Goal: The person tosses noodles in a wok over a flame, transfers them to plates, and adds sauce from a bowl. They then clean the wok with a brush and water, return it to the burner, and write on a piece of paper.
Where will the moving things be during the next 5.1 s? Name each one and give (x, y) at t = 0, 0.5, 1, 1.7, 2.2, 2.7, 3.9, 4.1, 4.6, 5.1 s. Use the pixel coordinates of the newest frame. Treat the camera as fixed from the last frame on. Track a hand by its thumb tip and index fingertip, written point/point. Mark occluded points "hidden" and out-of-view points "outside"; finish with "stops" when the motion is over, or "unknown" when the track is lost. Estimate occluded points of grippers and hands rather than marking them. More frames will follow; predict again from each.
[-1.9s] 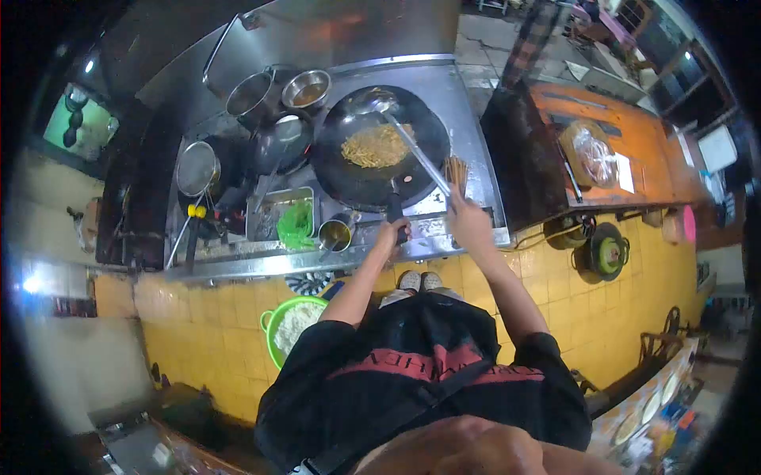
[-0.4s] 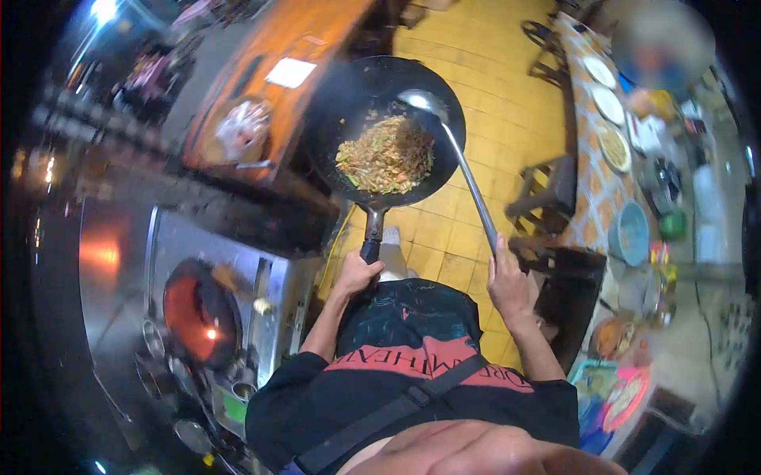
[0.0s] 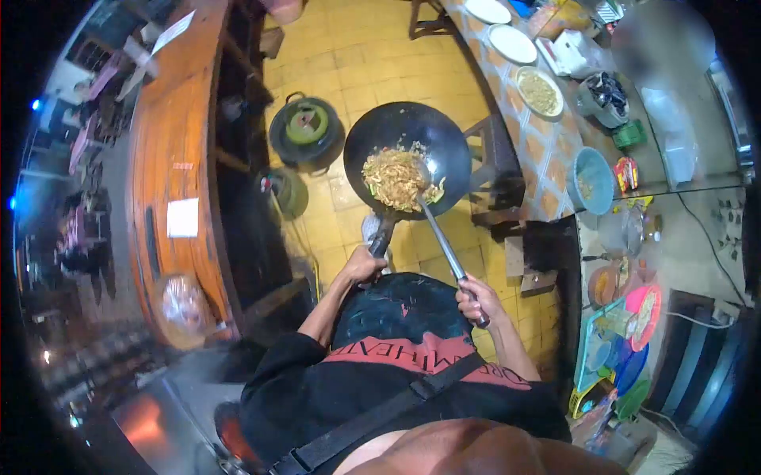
black wok: (407, 160) (433, 61) (461, 12) outside outside outside outside stops
long metal ladle: (439, 235) (473, 102) (537, 37) (526, 59) (527, 50) (529, 49) (515, 14) (527, 12) (534, 21) (529, 20)
left hand: (383, 261)/(376, 262) (390, 141)/(384, 140) (431, 65)/(427, 64) (400, 41)/(396, 40) (388, 39)/(384, 40) (403, 32)/(397, 34) (469, 20)/(460, 20) stops
right hand: (462, 280)/(458, 273) (487, 160)/(482, 147) (542, 72)/(539, 67) (517, 84)/(527, 85) (522, 82)/(531, 76) (527, 86)/(538, 75) (547, 50)/(546, 39) (548, 43)/(549, 36) (560, 53)/(559, 43) (557, 55)/(556, 43)

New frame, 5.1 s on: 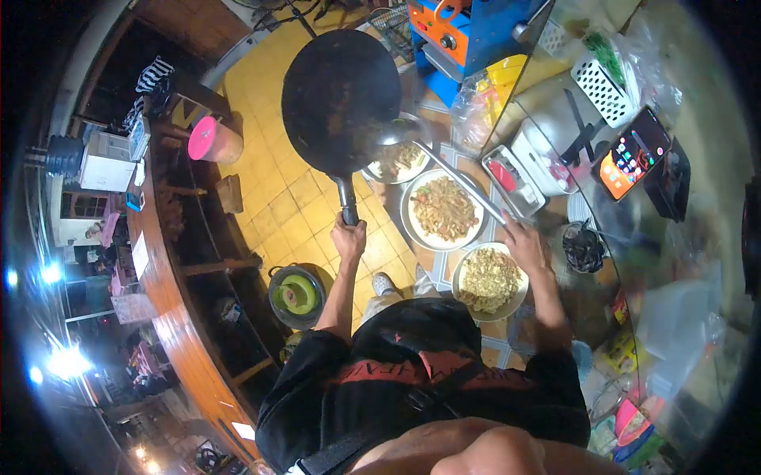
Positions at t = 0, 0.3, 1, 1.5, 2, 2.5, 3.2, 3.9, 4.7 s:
black wok: (341, 103) (335, 103) (327, 103) (324, 104) (334, 105) (320, 111) (266, 250) (329, 469) outside
long metal ladle: (449, 170) (435, 158) (444, 165) (445, 179) (415, 171) (442, 175) (450, 169) (311, 392) outside
left hand: (360, 219)/(352, 217) (357, 219)/(347, 216) (353, 219)/(343, 216) (349, 220)/(340, 216) (349, 228)/(339, 222) (339, 227)/(329, 222) (327, 330)/(324, 331) (400, 470)/(399, 471) outside
right hand: (505, 232)/(503, 205) (490, 226)/(487, 201) (481, 235)/(483, 209) (503, 244)/(495, 224) (464, 237)/(462, 214) (494, 237)/(488, 215) (467, 251)/(468, 228) (367, 453)/(352, 445) outside

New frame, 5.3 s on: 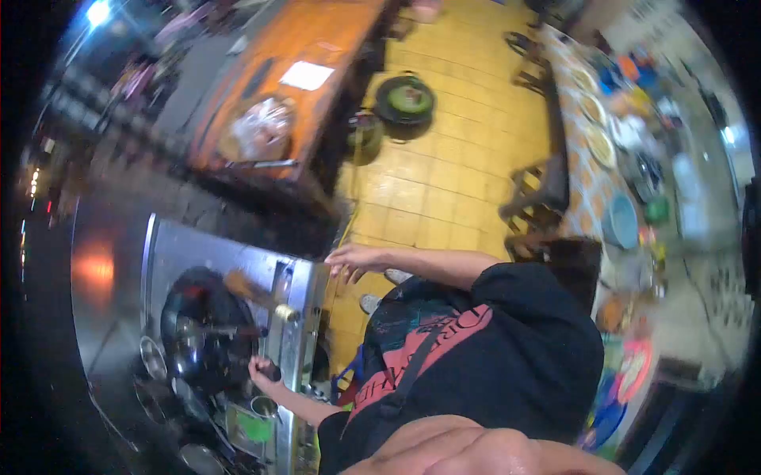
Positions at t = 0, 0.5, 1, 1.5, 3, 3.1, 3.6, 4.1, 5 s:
black wok: (207, 332) (208, 318) hidden hidden hidden hidden (380, 176) stops
white plate: (583, 78) (583, 78) (583, 78) (583, 78) (563, 155) (566, 153) (544, 151) (395, 135) (398, 60)
left hand: (251, 355)/(258, 363) (253, 343)/(256, 341) (459, 72)/(454, 69) (574, 80)/(574, 82) (597, 105)/(601, 113) (601, 108)/(604, 118) (618, 145)/(616, 158) (592, 203)/(588, 216) (534, 186)/(523, 194)
right hand: (330, 260)/(329, 265) (491, 226)/(489, 229) (534, 224)/(531, 226) (516, 239)/(511, 242) (594, 123)/(598, 136) (591, 118)/(594, 134) (573, 103)/(564, 109) (423, 110)/(409, 102) (457, 50)/(450, 48)

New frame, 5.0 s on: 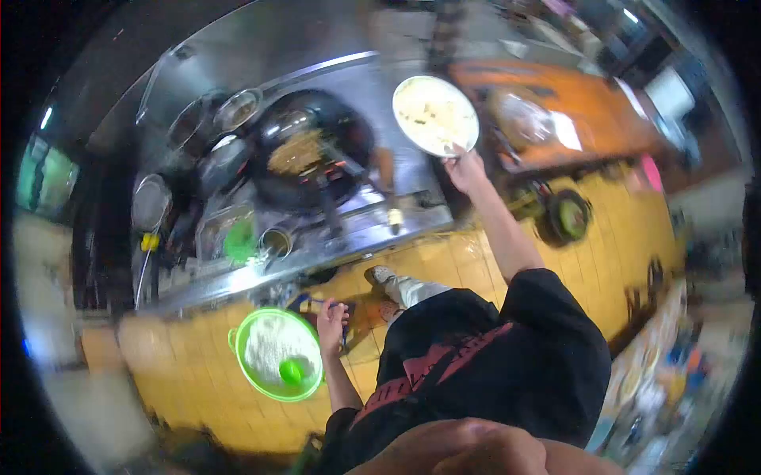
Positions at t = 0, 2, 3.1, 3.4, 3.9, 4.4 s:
white plate: (435, 116) (625, 340) stops
left hand: (341, 304)/(335, 297) (511, 289)/(505, 286) (265, 365)/(264, 371) (317, 424)/(324, 435) (384, 464)/(397, 463) (383, 462)/(396, 462)
right hand: (453, 143)/(452, 137) (549, 255)/(548, 251) (190, 328)/(191, 330) (251, 414)/(252, 415) outside outside

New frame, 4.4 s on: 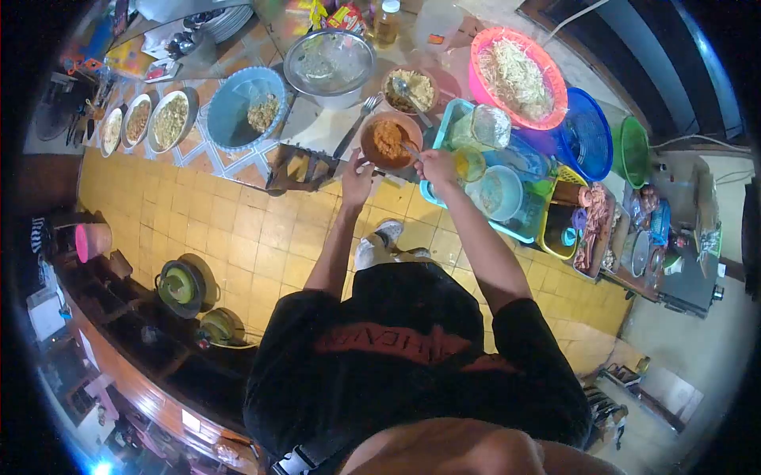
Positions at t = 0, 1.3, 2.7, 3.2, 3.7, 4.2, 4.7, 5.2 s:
small metal spoon: (409, 142) (445, 170) outside (229, 361) (313, 183) hidden hidden hidden
left hand: (370, 161)/(358, 145) (401, 231)/(403, 221) (417, 412)/(418, 412) (383, 406)/(383, 401) (319, 381)/(319, 375) (317, 428)/(315, 417) (375, 452)/(371, 449) (374, 471)/(372, 469)
right hand: (422, 153)/(415, 153) (467, 186)/(459, 184) outside (241, 363)/(240, 362) (287, 193)/(289, 189) (301, 219)/(305, 215) (352, 471)/(344, 468) (355, 474)/(352, 474)

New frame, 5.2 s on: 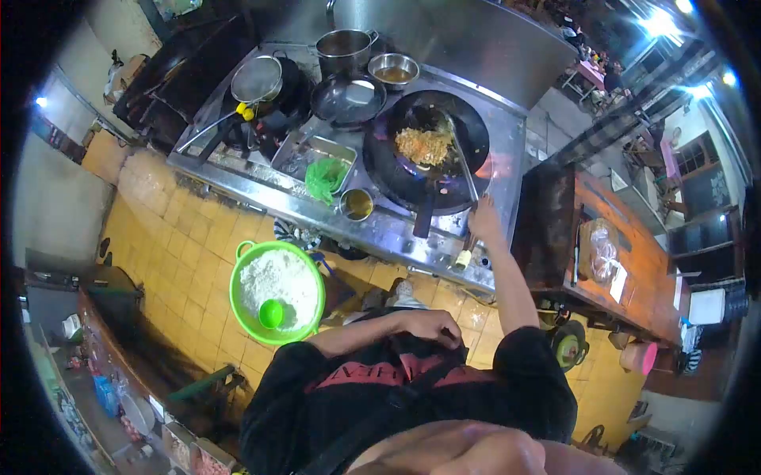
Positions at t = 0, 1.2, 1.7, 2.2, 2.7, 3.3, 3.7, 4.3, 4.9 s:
black wok: (429, 145) (435, 161) (432, 152) (433, 137) (436, 137) (435, 161) (433, 158) (436, 138) (435, 139)
long metal ladle: (460, 160) (455, 192) (484, 181) (475, 178) (448, 176) (456, 195) (475, 185) (478, 182) (440, 174)
left hand: (451, 341)/(452, 340) (456, 231)/(454, 239) (433, 223)/(430, 227) (431, 206)/(427, 208) (431, 203)/(429, 208) (453, 233)/(452, 242) (445, 231)/(443, 242) (431, 204)/(429, 206) (437, 204)/(434, 209)
right hand: (466, 207)/(470, 203) (509, 245)/(506, 226) (519, 242)/(524, 219) (478, 224)/(485, 217) (471, 223)/(476, 209) (502, 248)/(502, 228) (517, 239)/(518, 218) (481, 223)/(489, 212) (478, 217)/(479, 202)

